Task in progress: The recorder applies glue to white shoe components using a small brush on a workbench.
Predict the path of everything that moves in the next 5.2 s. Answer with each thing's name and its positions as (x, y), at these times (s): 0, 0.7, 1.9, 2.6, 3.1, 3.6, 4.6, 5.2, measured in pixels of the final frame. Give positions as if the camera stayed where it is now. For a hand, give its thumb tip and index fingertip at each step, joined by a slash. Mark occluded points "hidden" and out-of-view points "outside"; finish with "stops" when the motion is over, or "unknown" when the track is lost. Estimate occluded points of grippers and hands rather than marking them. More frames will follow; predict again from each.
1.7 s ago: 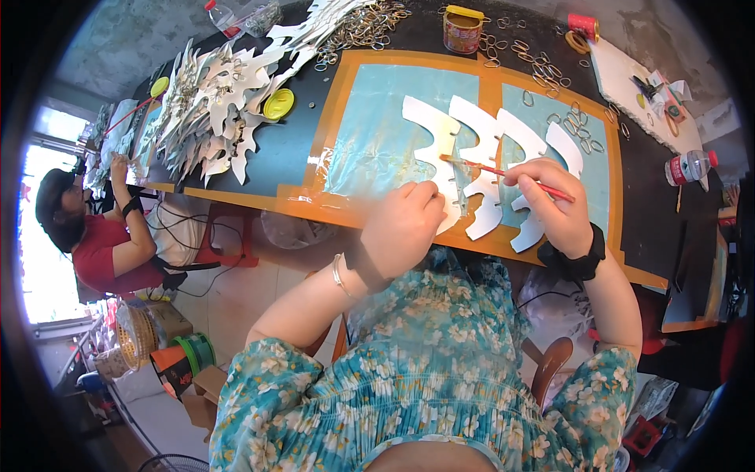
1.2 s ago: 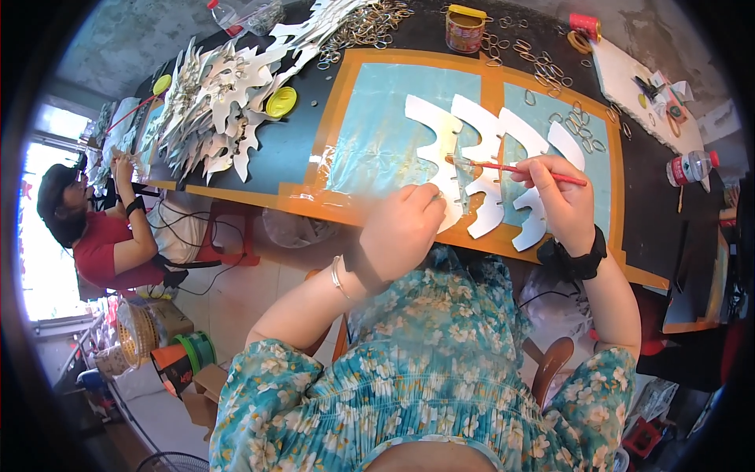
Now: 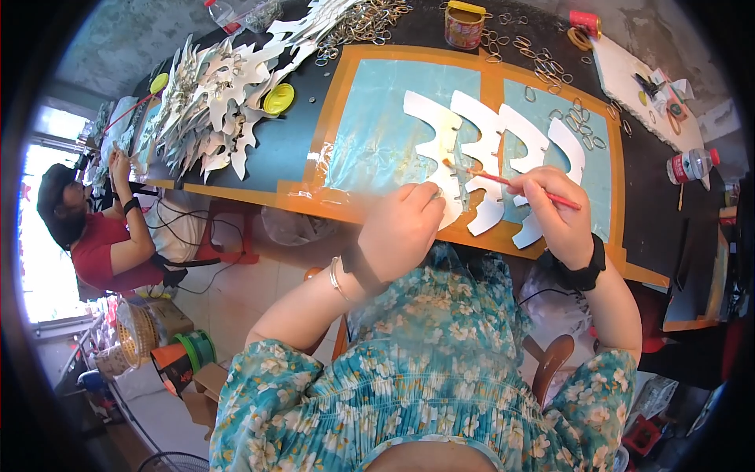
red-handled glue brush: (513, 184) (511, 185) (519, 191) (516, 177) (510, 181) (506, 169) (499, 141) (511, 151)
right hand: (527, 187)/(515, 186) (525, 187)/(513, 190) (536, 190)/(523, 193) (532, 181)/(519, 184) (525, 186)/(513, 187) (516, 177)/(507, 174) (504, 149)/(494, 141) (520, 159)/(511, 153)

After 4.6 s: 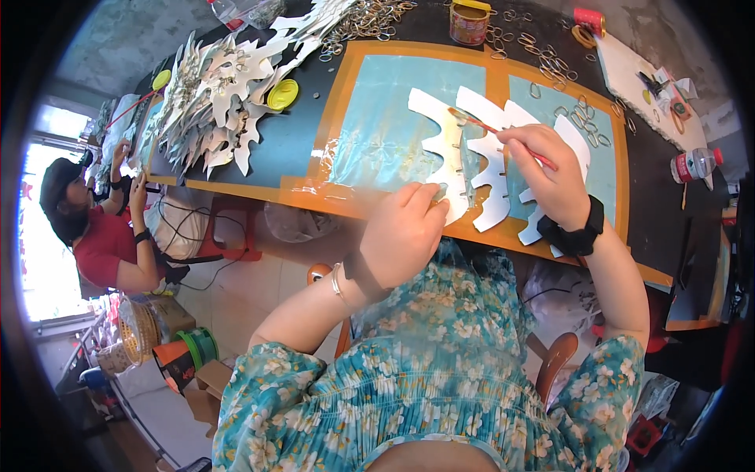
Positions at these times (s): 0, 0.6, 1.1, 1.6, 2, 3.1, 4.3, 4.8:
red-handled glue brush: (505, 137) (516, 147) (518, 149) (519, 146) (521, 159) (517, 200) (521, 222) (541, 213)
right hand: (510, 144)/(499, 137) (526, 154)/(516, 148) (527, 157)/(516, 152) (531, 152)/(520, 145) (532, 167)/(520, 162) (535, 207)/(522, 204) (532, 226)/(523, 224) (555, 220)/(546, 218)

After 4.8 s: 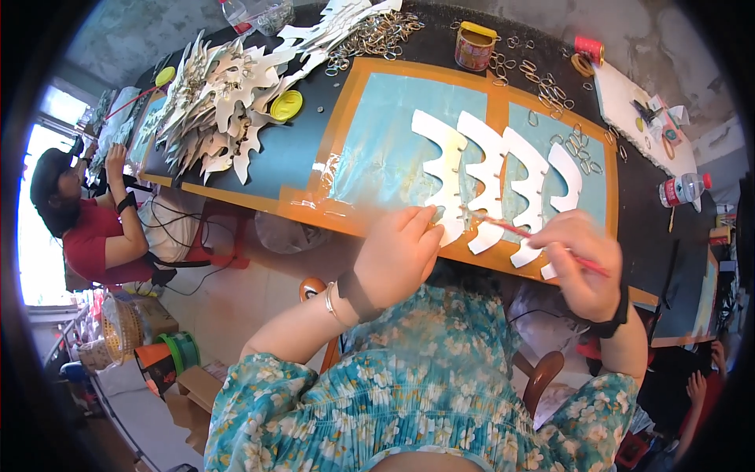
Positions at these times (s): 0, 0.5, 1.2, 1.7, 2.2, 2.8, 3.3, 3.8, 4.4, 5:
red-handled glue brush: (536, 238) (526, 26) (509, 19) (523, 32) (528, 44) (541, 45) (534, 51) (538, 56) (543, 63) (538, 43)
right hand: (548, 245)/(540, 243) (526, 11)/(525, 21) outside/(516, 13) (536, 19)/(533, 24) (539, 46)/(533, 44) (568, 39)/(552, 41) (563, 62)/(552, 57) (563, 62)/(551, 55) (562, 78)/(554, 70) (549, 59)/(544, 49)

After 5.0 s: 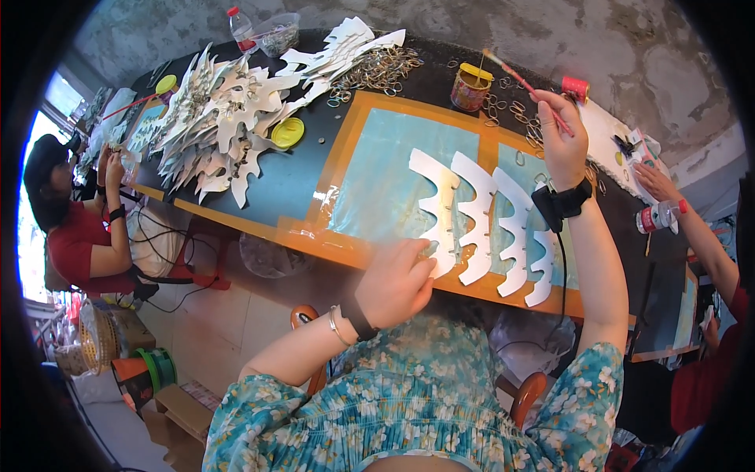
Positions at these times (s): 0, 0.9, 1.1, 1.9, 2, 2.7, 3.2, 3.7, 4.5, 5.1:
red-handled glue brush: (531, 90) (543, 91) (546, 85) (499, 274) (497, 277) (504, 267) (508, 279) (511, 282) (505, 294) (509, 289)
right hand: (540, 105)/(536, 95) (546, 109)/(543, 97) (550, 106)/(547, 95) (514, 292)/(508, 283) (513, 297)/(507, 290) (521, 279)/(516, 276) (524, 297)/(517, 292) (529, 295)/(522, 294) (525, 304)/(515, 304) (533, 296)/(522, 299)

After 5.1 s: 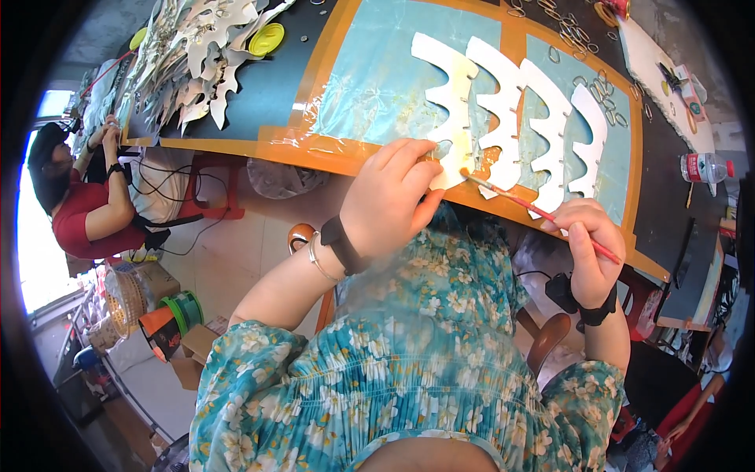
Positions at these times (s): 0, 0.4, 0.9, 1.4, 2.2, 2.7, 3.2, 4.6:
red-handled glue brush: (543, 212) (548, 201) (557, 205) (544, 209) (541, 191) (540, 194) (548, 154) (546, 124)
right hand: (572, 226)/(559, 228) (576, 215)/(563, 217) (584, 221)/(570, 221) (581, 215)/(566, 217) (581, 198)/(563, 199) (593, 190)/(574, 195) (598, 161)/(578, 157) (587, 122)/(566, 123)

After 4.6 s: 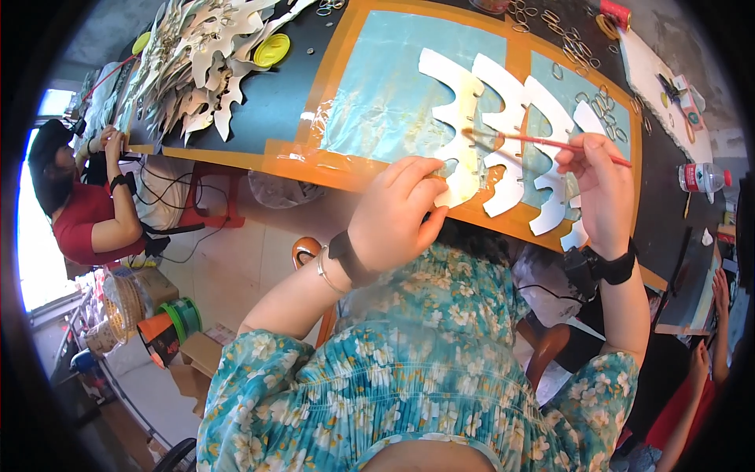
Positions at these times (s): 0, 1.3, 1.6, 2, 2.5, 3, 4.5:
red-handled glue brush: (550, 143) (542, 137) (540, 113) (543, 126) (539, 95) (542, 104) (547, 130)
right hand: (590, 141)/(569, 142) (565, 140)/(549, 141) (566, 112)/(548, 115) (567, 123)/(551, 124) (561, 95)/(544, 94) (564, 107)/(548, 106) (568, 140)/(553, 138)

